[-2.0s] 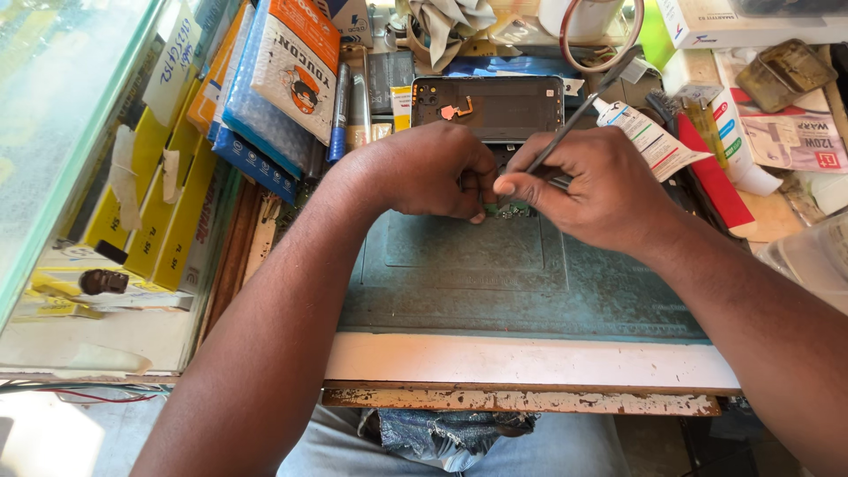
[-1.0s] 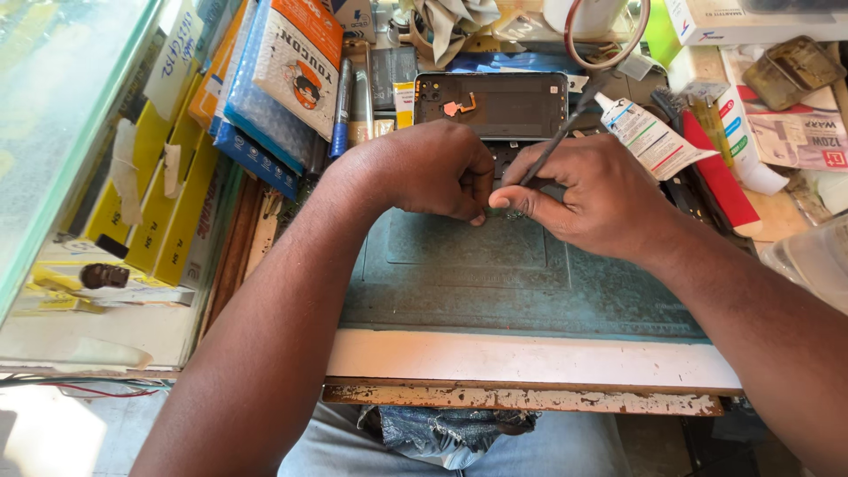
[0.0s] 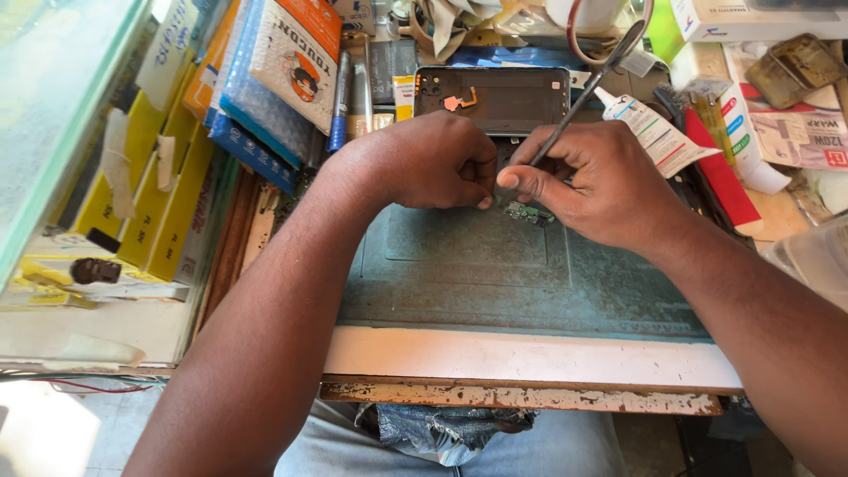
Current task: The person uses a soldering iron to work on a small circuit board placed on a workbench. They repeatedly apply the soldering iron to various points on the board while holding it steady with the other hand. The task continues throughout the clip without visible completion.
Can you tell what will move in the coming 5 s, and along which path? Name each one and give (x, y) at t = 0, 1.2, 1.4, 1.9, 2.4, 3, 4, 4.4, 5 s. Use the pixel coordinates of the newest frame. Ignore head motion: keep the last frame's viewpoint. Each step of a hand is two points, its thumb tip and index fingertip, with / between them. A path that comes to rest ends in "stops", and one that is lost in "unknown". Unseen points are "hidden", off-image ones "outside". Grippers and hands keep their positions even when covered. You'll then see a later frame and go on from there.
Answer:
thin metal pry tool: (567, 121) (563, 115) (558, 120) (563, 114) (561, 113) (559, 114) (577, 102) (567, 115) (591, 126)
left hand: (486, 207)/(476, 191) (485, 205)/(475, 191) (486, 203)/(474, 189) (487, 205)/(476, 188) (487, 205)/(478, 188) (482, 205)/(471, 191) (485, 216)/(465, 200) (483, 225)/(465, 200) (468, 211)/(462, 199)
right hand: (505, 183)/(513, 179) (506, 182)/(516, 179) (501, 192)/(513, 185) (504, 183)/(514, 182) (502, 187)/(513, 183) (503, 182)/(516, 181) (519, 167)/(526, 168) (515, 175)/(523, 174) (541, 139)/(544, 165)

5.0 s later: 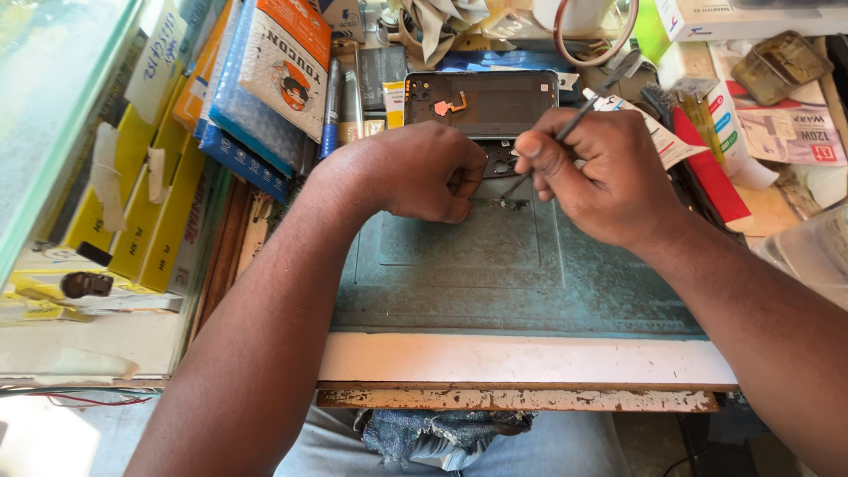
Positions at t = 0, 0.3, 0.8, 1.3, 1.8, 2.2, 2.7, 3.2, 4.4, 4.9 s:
thin metal pry tool: (570, 126) (568, 119) (554, 128) (549, 130) (567, 122) (548, 130) (565, 109) (557, 118) (530, 94) (554, 109)
small green circuit board: (500, 203) (498, 210) (501, 225) (501, 227) (499, 225) (493, 224) (496, 220) (495, 219) (474, 183) (488, 196)
left hand: (454, 214)/(447, 202) (459, 217)/(448, 204) (462, 243)/(453, 205) (462, 238)/(458, 208) (461, 236)/(456, 210) (456, 241)/(448, 214) (455, 240)/(449, 213) (456, 235)/(449, 211) (435, 204)/(429, 183) (452, 212)/(443, 193)
right hand: (521, 141)/(526, 166) (526, 134)/(536, 171) (509, 160)/(518, 180) (501, 169)/(510, 185) (512, 160)/(518, 178) (504, 167)/(520, 184) (514, 139)/(522, 160) (511, 149)/(520, 164) (476, 134)/(498, 142) (500, 140)/(517, 153)

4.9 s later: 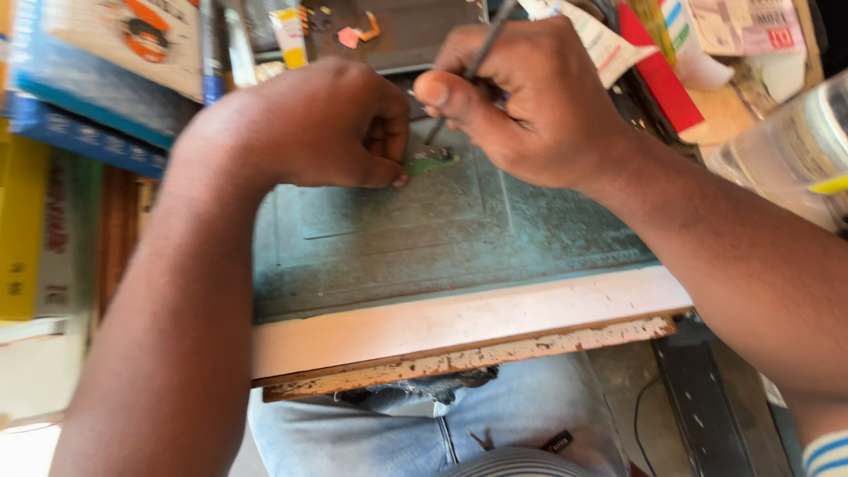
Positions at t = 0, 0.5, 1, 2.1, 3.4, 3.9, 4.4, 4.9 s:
thin metal pry tool: (484, 50) (512, 58) (509, 52) (511, 55) (517, 68) (554, 55) (571, 95) (538, 69)
small green circuit board: (429, 162) (445, 174) (443, 175) (446, 175) (436, 172) (454, 175) (445, 184) (441, 183)
left hand: (391, 184)/(378, 163) (406, 189)/(410, 168) (406, 190)/(415, 167) (406, 191)/(411, 168) (408, 196)/(407, 172) (417, 191)/(427, 173) (407, 205)/(411, 176) (405, 209)/(402, 179)
right hand: (424, 93)/(451, 109) (450, 100)/(474, 128) (449, 99)/(473, 129) (450, 105)/(470, 129) (449, 112)/(467, 133) (466, 93)/(457, 105) (458, 128)/(461, 107) (456, 160)/(441, 151)

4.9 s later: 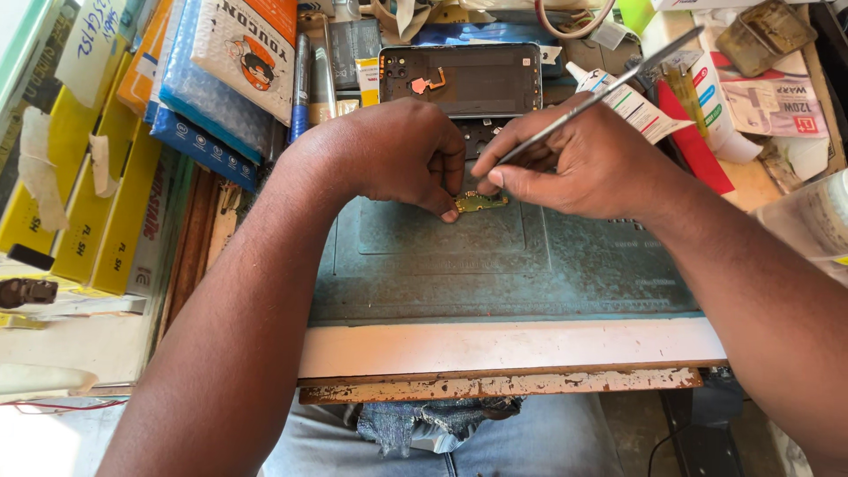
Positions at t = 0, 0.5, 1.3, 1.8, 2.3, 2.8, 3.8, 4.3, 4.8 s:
thin metal pry tool: (587, 105) (557, 115) (562, 116) (562, 114) (563, 116) (584, 125) (556, 116) (554, 92) (549, 82)

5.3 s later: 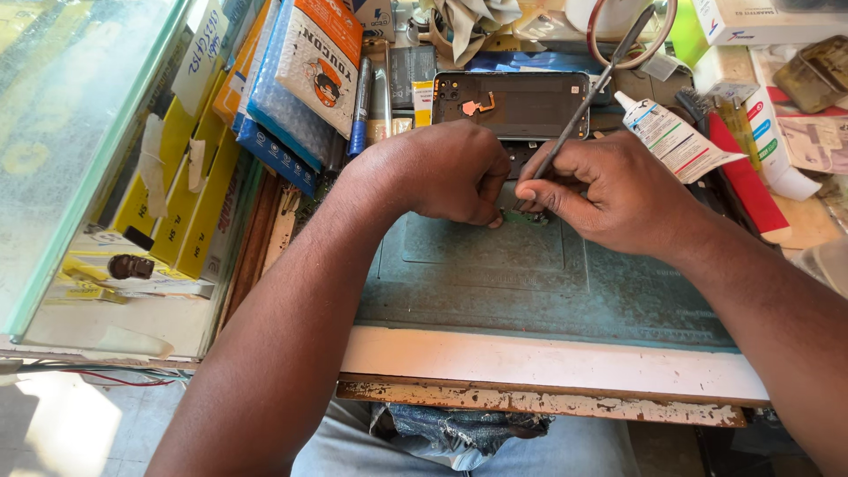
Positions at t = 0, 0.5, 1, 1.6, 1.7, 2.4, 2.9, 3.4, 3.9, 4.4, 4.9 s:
thin metal pry tool: (587, 105) (591, 99) (575, 114) (594, 99) (597, 89) (588, 126) (584, 134) (578, 123) (614, 153) (597, 141) (640, 104)
small green circuit board: (525, 216) (527, 219) (526, 218) (521, 215) (522, 214) (517, 212) (513, 207) (516, 206) (515, 204) (512, 202) (517, 212)
left hand: (489, 226)/(473, 206) (488, 225)/(472, 207) (484, 223)/(471, 207) (475, 220)/(476, 205) (474, 220)/(479, 205) (473, 216)/(480, 200) (477, 212)/(472, 202) (481, 216)/(472, 201) (479, 214)/(473, 202) (486, 221)/(476, 202) (488, 221)/(481, 205)
right hand: (525, 194)/(525, 184) (527, 194)/(532, 184) (521, 201)/(523, 195) (534, 177)/(535, 173) (532, 183)/(533, 176) (524, 201)/(528, 192) (525, 205)/(524, 194) (519, 201)/(522, 189) (517, 196)/(520, 173) (524, 192)/(526, 179) (546, 159)/(537, 160)

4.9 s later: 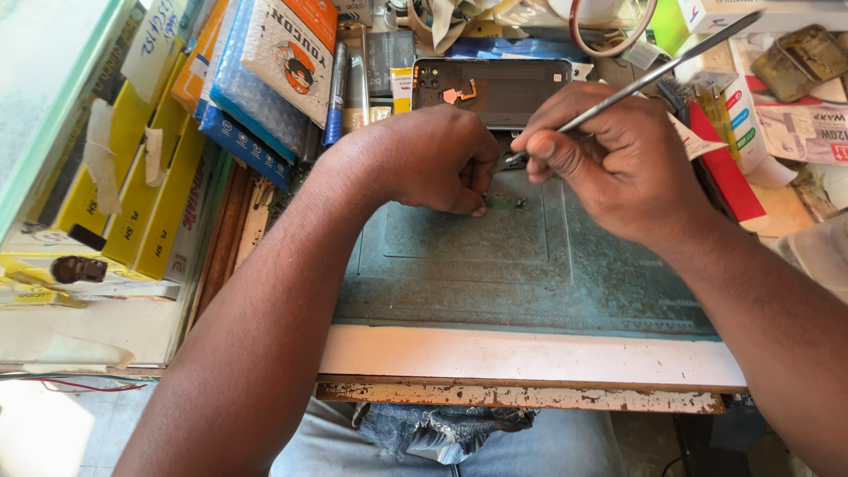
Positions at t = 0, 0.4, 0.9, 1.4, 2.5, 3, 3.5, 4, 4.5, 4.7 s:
thin metal pry tool: (631, 89) (593, 101) (587, 106) (581, 115) (563, 128) (569, 130) (571, 131) (570, 130) (564, 145) (560, 158)
left hand: (474, 212)/(467, 196) (473, 211)/(474, 196) (476, 213)/(479, 195) (477, 211)/(480, 195) (482, 220)/(490, 189) (483, 220)/(480, 192) (481, 228)/(482, 193) (478, 229)/(479, 197) stops
right hand: (533, 147)/(524, 147) (525, 157)/(526, 161) (523, 164)/(523, 169) (518, 173)/(519, 172) (512, 189)/(508, 172) (511, 192)/(509, 182) (511, 191)/(507, 178) (511, 192)/(507, 177) (506, 202)/(503, 188) (505, 206)/(502, 191)

